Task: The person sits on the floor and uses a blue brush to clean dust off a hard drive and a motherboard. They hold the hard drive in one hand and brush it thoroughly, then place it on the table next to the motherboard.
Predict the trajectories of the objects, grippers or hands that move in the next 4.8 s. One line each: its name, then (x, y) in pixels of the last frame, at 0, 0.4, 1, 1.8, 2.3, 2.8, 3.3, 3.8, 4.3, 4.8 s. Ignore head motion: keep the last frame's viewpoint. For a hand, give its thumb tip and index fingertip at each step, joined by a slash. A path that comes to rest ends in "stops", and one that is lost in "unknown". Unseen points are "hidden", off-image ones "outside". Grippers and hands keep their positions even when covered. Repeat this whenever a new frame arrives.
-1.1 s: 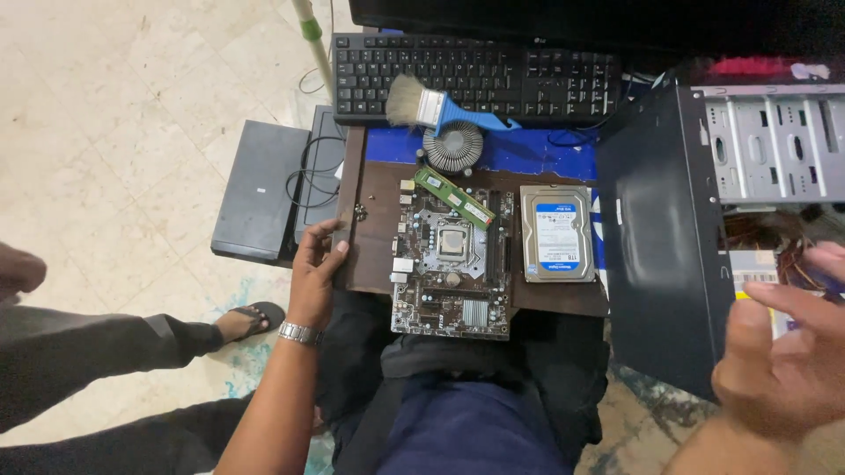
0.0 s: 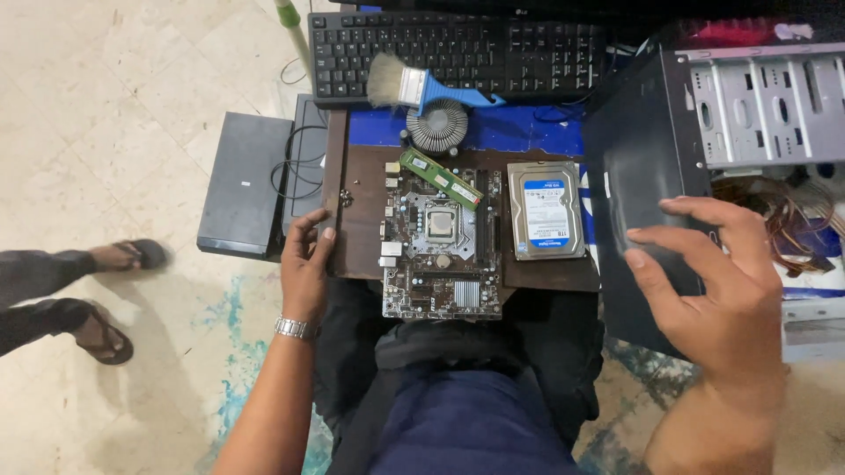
hard drive: (547, 211) (547, 211) (556, 202) (433, 277) (395, 264) (382, 253) (426, 236) (421, 236) (423, 243) (414, 249)
blue-handled paintbrush: (428, 90) (428, 90) (428, 90) (428, 90) (428, 90) (451, 73) (531, 251) (484, 334) (525, 306) (577, 163)
left hand: (331, 233)/(325, 214) (334, 232)/(329, 214) (331, 230)/(322, 215) (405, 265)/(418, 243) (377, 252)/(413, 250) (374, 266)/(392, 247) (429, 261)/(426, 231) (418, 256)/(413, 230) (424, 263)/(417, 234) (395, 255)/(395, 223)
right hand: (636, 251)/(638, 237) (526, 263)/(546, 226) (530, 226)/(563, 196) (471, 220)/(469, 246) (489, 154)/(524, 107) (511, 91)/(514, 83) (535, 251)/(541, 234) (459, 318)/(437, 307) (493, 299)/(478, 276) (553, 156)/(564, 127)

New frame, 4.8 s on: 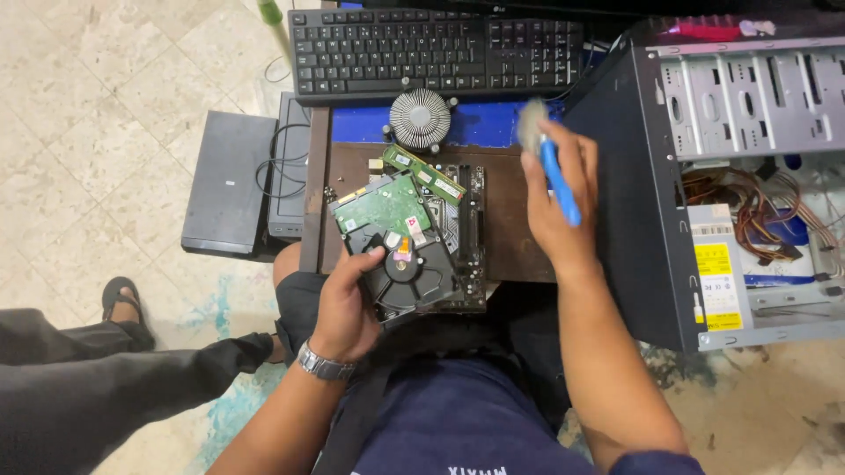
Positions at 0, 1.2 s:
hard drive: (396, 247) (541, 229)
blue-handled paintbrush: (551, 160) (413, 74)
left hand: (377, 253)/(376, 221) (430, 231)/(431, 185)
right hand: (529, 153)/(538, 125) (527, 252)/(551, 202)

